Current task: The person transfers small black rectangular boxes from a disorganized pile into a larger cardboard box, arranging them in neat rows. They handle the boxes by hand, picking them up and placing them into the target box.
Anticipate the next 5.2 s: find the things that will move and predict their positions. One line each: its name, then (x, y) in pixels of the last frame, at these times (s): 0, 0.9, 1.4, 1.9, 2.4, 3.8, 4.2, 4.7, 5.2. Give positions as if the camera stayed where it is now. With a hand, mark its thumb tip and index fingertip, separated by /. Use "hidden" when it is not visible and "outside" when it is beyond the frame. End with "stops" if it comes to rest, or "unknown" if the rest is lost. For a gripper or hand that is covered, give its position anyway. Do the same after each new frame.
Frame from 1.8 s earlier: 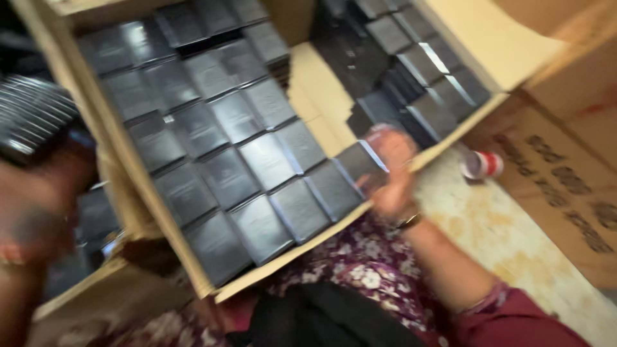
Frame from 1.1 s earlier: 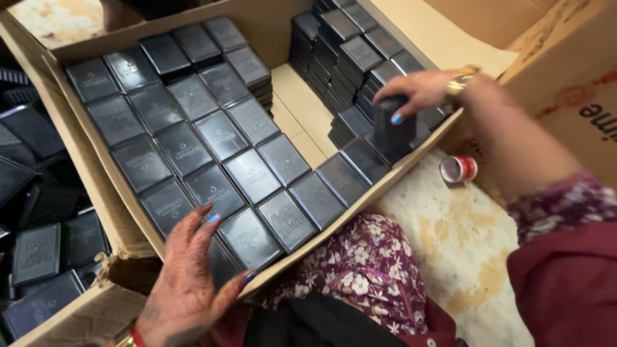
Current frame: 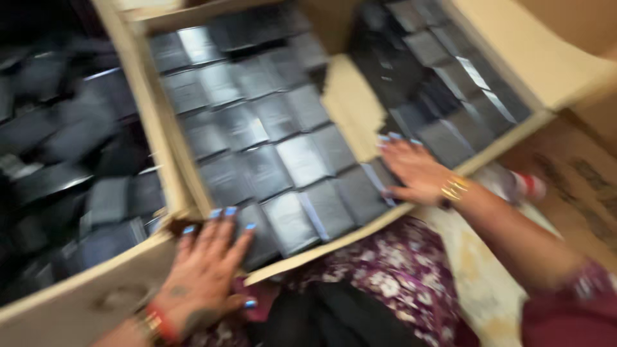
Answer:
stack of small black boxes: hidden (2, 223) (9, 186) (16, 193) (234, 154) (260, 171) (262, 170) (229, 173) (339, 109)
left hand: (248, 296)/(253, 221) (131, 190)/(99, 181) (39, 193)/outside (32, 182)/outside (222, 183)/(197, 138) (260, 192)/(208, 129) (283, 218)/(213, 147) (215, 234)/(137, 152) (80, 245)/(27, 224)
right hand: (393, 184)/(388, 143) (272, 281)/(218, 246) (275, 279)/(226, 247) (271, 276)/(221, 243) (272, 181)/(257, 142) (300, 145)/(266, 125) (304, 133)/(255, 122) (262, 211)/(247, 113) (344, 121)/(340, 60)

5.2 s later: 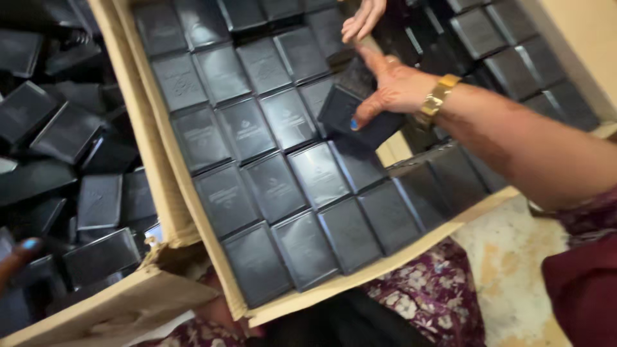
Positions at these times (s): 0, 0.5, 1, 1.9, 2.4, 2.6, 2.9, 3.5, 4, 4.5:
stack of small black boxes: (360, 108) (412, 123) (403, 125) (388, 128) hidden hidden hidden hidden hidden (366, 155)
stack of small black boxes: hidden (109, 192) (109, 192) (124, 193) (131, 193) (142, 192) (142, 190) (141, 169) (146, 161) (450, 82)
left hand: (66, 251)/(5, 230) (112, 242)/(78, 190) (138, 257)/(129, 228) (95, 216)/(76, 217) (134, 201)/(96, 186) (155, 176)/(99, 154) (164, 173)/(118, 167) (164, 177)/(134, 156) (202, 204)/(151, 132) (277, 307)/(256, 218)
right hand: (365, 124)/(364, 47) (383, 117)/(380, 113) (377, 129)/(378, 134) (376, 127)/(382, 129) (373, 141)/(379, 143) (368, 131)/(374, 132) (377, 118)/(369, 79) (388, 104)/(401, 87) (410, 204)/(401, 121) (436, 101)/(443, 68)

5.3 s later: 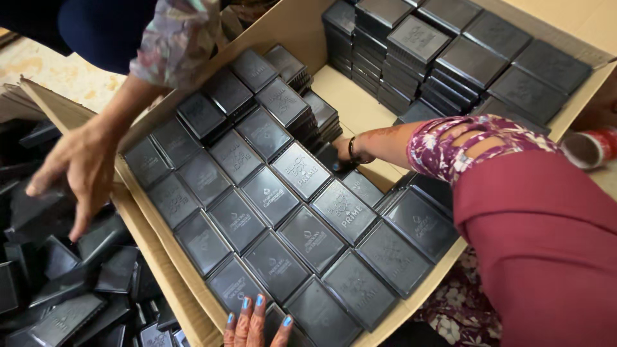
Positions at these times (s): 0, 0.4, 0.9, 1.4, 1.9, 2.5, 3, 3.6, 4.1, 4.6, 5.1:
stack of small black boxes: hidden hidden hidden hidden hidden hidden hidden hidden (159, 240) (62, 262) (314, 341)
left hand: (280, 324)/(286, 311) (282, 325)/(288, 310) (291, 329)/(297, 308) (293, 332)/(303, 306) (294, 333)/(302, 306) (293, 330)/(305, 303) outside/(304, 304) (152, 250)/(151, 248) (171, 255)/(140, 250) (96, 257)/(46, 265) outside/(261, 284)
right hand: (332, 171)/(324, 161) (335, 166)/(327, 155) (327, 172)/(335, 170) (315, 152)/(320, 148) (333, 170)/(341, 170) (332, 175)/(327, 157) (352, 184)/(359, 178) (379, 145)/(368, 109) (435, 237)/(427, 187) (435, 265)/(428, 201) outside/(339, 283)

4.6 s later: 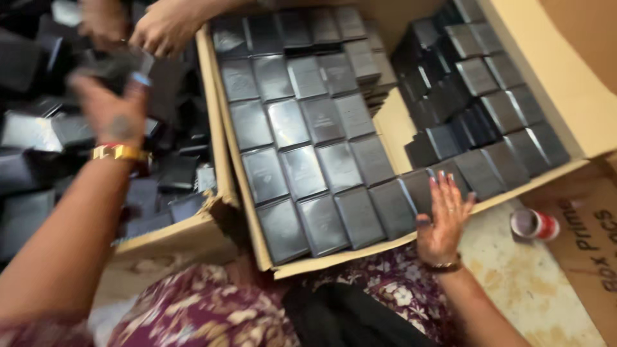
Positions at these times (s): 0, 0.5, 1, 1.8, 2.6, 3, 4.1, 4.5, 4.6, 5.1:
stack of small black boxes: (116, 73) (316, 228) (385, 148) (389, 161) (389, 161) (389, 161) (389, 161) hidden hidden hidden
stack of small black boxes: hidden hidden hidden hidden hidden hidden (360, 247) (416, 128) (397, 155) (403, 161)
left hand: (150, 87)/(100, 67) (319, 267)/(301, 168) (189, 158)/(189, 119) (177, 206)/(192, 185) (198, 171)/(157, 147) (183, 166)/(179, 169) (322, 274)/(308, 170) (228, 163)/(187, 105) (185, 141)/(158, 100) (179, 228)/(186, 185)
right hand: (421, 218)/(434, 179) (331, 252)/(356, 195) (371, 140)/(372, 140) (377, 249)/(378, 216) (334, 308)/(324, 278) (331, 292)/(317, 280) (338, 270)/(353, 206) (397, 116)/(410, 104) (381, 139)/(391, 136) (388, 156)/(399, 127)

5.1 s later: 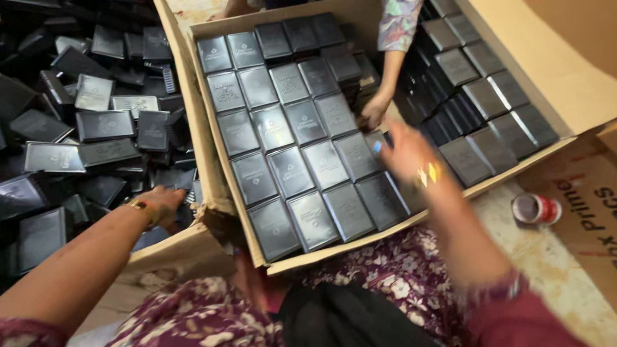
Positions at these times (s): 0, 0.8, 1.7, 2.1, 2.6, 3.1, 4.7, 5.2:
stack of small black boxes: hidden (325, 215) (314, 204) (311, 231) (393, 147) (383, 141) hidden hidden
stack of small black boxes: hidden hidden hidden hidden hidden hidden (150, 106) (379, 89)
left hand: (181, 236)/(185, 196) (270, 191)/(276, 168) (282, 214)/(290, 189) (309, 246)/(297, 200) (200, 142)/(174, 114) (190, 224)/(198, 205) (165, 114)/(127, 85) (205, 131)/(173, 93)
right hand: (375, 150)/(383, 121) (354, 246)/(377, 178) (347, 218)/(346, 190) (328, 244)/(334, 210) (379, 136)/(393, 137) (366, 172)/(386, 134) (389, 165)/(391, 125) (397, 82)/(401, 68)

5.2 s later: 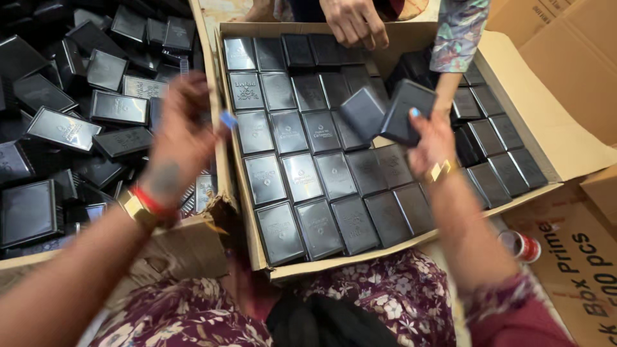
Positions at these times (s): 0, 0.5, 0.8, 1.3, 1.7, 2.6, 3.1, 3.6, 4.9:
stack of small black boxes: (395, 113) (382, 125) (371, 138) hidden hidden hidden hidden hidden hidden
stack of small black boxes: hidden hidden hidden hidden (144, 116) (191, 53) (358, 78) (349, 76) (326, 116)
left hand: (230, 124)/(204, 82) (131, 145)/(86, 117) (178, 198)/(160, 157) (212, 215)/(216, 178) (135, 124)/(133, 100) (154, 64)/(139, 4) (179, 120)/(182, 114) (188, 125)/(218, 93) (155, 125)/(165, 109)
right hand: (414, 109)/(418, 97) (377, 123)/(382, 126) (381, 131)/(388, 128) (383, 144)/(388, 137) (406, 134)/(404, 122) (216, 60)/(224, 41) (381, 59)/(364, 63) (365, 56)/(343, 54) (316, 135)/(345, 84)

